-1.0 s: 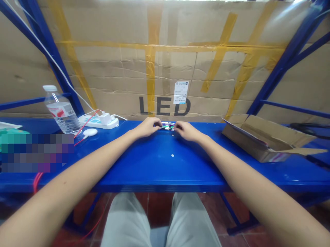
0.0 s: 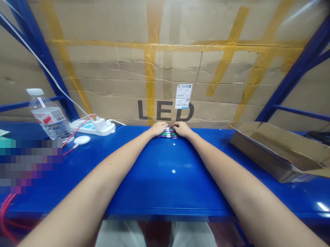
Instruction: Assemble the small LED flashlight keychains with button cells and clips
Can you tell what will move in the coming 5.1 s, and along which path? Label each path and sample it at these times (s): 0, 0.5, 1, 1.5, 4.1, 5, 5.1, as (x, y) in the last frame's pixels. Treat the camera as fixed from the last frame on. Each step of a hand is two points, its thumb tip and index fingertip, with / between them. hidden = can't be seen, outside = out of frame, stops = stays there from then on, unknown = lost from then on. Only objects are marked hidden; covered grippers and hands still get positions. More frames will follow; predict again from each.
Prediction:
black flashlight keychain: (169, 127) (168, 130) (167, 134) (165, 139) stops
purple flashlight barrel: (167, 137) (169, 139) (168, 148) (164, 149) stops
green flashlight keychain: (167, 135) (169, 136) (168, 145) (166, 146) stops
left hand: (167, 124)/(170, 127) (168, 129)/(171, 129) (165, 136)/(169, 137) (150, 125)/(153, 129) (150, 129)/(151, 136) unknown
right hand: (174, 127)/(171, 128) (172, 130)/(168, 130) (172, 137)/(167, 137) (184, 130)/(179, 131) unknown

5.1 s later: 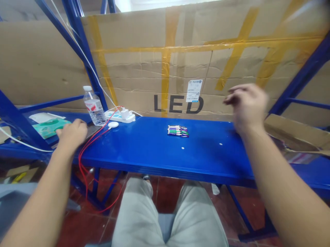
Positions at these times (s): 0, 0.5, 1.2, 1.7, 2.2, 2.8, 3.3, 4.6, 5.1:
purple flashlight barrel: (176, 134) (180, 133) (181, 128) (181, 129) (180, 130) (179, 132) (178, 133) stops
purple flashlight cap with clip: (185, 136) (186, 132) (185, 131) (185, 129) (185, 130) stops
left hand: (88, 120)/(90, 121) (177, 134)/(176, 134) (181, 129)/(182, 128) (182, 131)/(182, 131) (181, 132)/(179, 133) (178, 135)/(181, 134) (175, 133)/(175, 138) (174, 136)/(181, 139) (174, 135)/(181, 140)
right hand: (234, 94)/(225, 94) (185, 136)/(184, 137) (184, 131)/(186, 131) (182, 133)/(183, 132) (181, 134)/(185, 133) (184, 134)/(185, 134) (185, 136)/(186, 136) (188, 133)/(186, 135) (188, 133)/(185, 135)

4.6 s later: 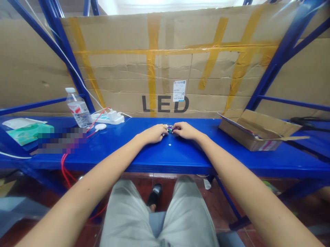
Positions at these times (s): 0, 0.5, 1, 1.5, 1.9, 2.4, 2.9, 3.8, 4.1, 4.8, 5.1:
purple flashlight barrel: (166, 132) (165, 133) (160, 129) (147, 125) (147, 135) (153, 140) (153, 140) (157, 141) stops
left hand: (162, 134)/(169, 137) (162, 134)/(169, 138) (159, 130)/(166, 132) (148, 127)/(148, 126) (151, 135)/(151, 133) (157, 136)/(156, 136) (157, 135)/(156, 135) (161, 137)/(160, 138) (165, 129)/(162, 130) (167, 128)/(168, 127) (166, 128)/(167, 127)
right hand: (175, 131)/(173, 133) (175, 131)/(173, 133) (175, 131)/(173, 133) (174, 131)/(173, 133) (174, 132)/(173, 133) (174, 132)/(172, 133) (173, 132)/(173, 133) (173, 132)/(172, 134) (171, 131)/(171, 132) (168, 131)/(165, 130) (168, 131)/(165, 130)

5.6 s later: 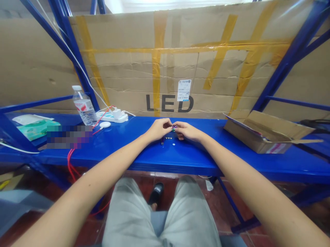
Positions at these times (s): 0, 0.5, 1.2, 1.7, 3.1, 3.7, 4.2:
purple flashlight cap with clip: (174, 127) (174, 127) (173, 125) (174, 125) (180, 129) (180, 132) (183, 134)
left hand: (172, 128)/(172, 128) (172, 129)/(172, 129) (171, 129)/(172, 131) (172, 129)/(174, 128) (163, 132)/(164, 135) (164, 131)/(164, 134) (161, 127)/(163, 129)
right hand: (172, 130)/(172, 128) (172, 129)/(171, 129) (173, 128)/(170, 126) (173, 128)/(171, 125) (179, 133)/(177, 133) (178, 135)/(178, 135) (183, 137)/(181, 137)

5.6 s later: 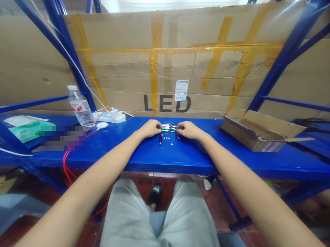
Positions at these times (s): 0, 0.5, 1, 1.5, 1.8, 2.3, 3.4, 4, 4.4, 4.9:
green flashlight keychain: (168, 130) (168, 130) (168, 130) (168, 130) (169, 128) (171, 124) (171, 126) (176, 127) (178, 124) (175, 127)
left hand: (161, 131)/(162, 131) (161, 130)/(162, 131) (161, 130)/(162, 130) (161, 129)/(162, 130) (164, 126)/(164, 125) (165, 123)/(169, 122) (168, 128)/(170, 130) (167, 132)/(168, 135) (169, 125)/(167, 127) (159, 131)/(170, 134)
right hand: (178, 131)/(177, 132) (180, 140)/(177, 140) (180, 135)/(177, 135) (180, 142)/(178, 140) (177, 130)/(176, 127) (172, 127)/(174, 126) (176, 127)/(175, 129) (178, 130)/(178, 132) (176, 124)/(176, 124) (175, 128)/(175, 128)

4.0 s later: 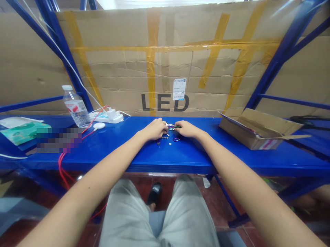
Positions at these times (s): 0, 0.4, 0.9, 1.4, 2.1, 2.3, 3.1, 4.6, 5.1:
left hand: (165, 131)/(167, 134) (167, 125)/(165, 126) (158, 131)/(169, 134) (158, 132)/(168, 135) (160, 133)/(167, 136) (159, 132)/(166, 136) (160, 132)/(166, 138) (158, 131)/(164, 138) (156, 123)/(158, 120)
right hand: (176, 129)/(176, 131) (174, 124)/(174, 124) (173, 127)/(173, 128) (173, 127)/(173, 128) (172, 128)/(172, 128) (171, 128)/(172, 129) (171, 128)/(171, 128) (169, 131)/(170, 131) (174, 126)/(174, 128)

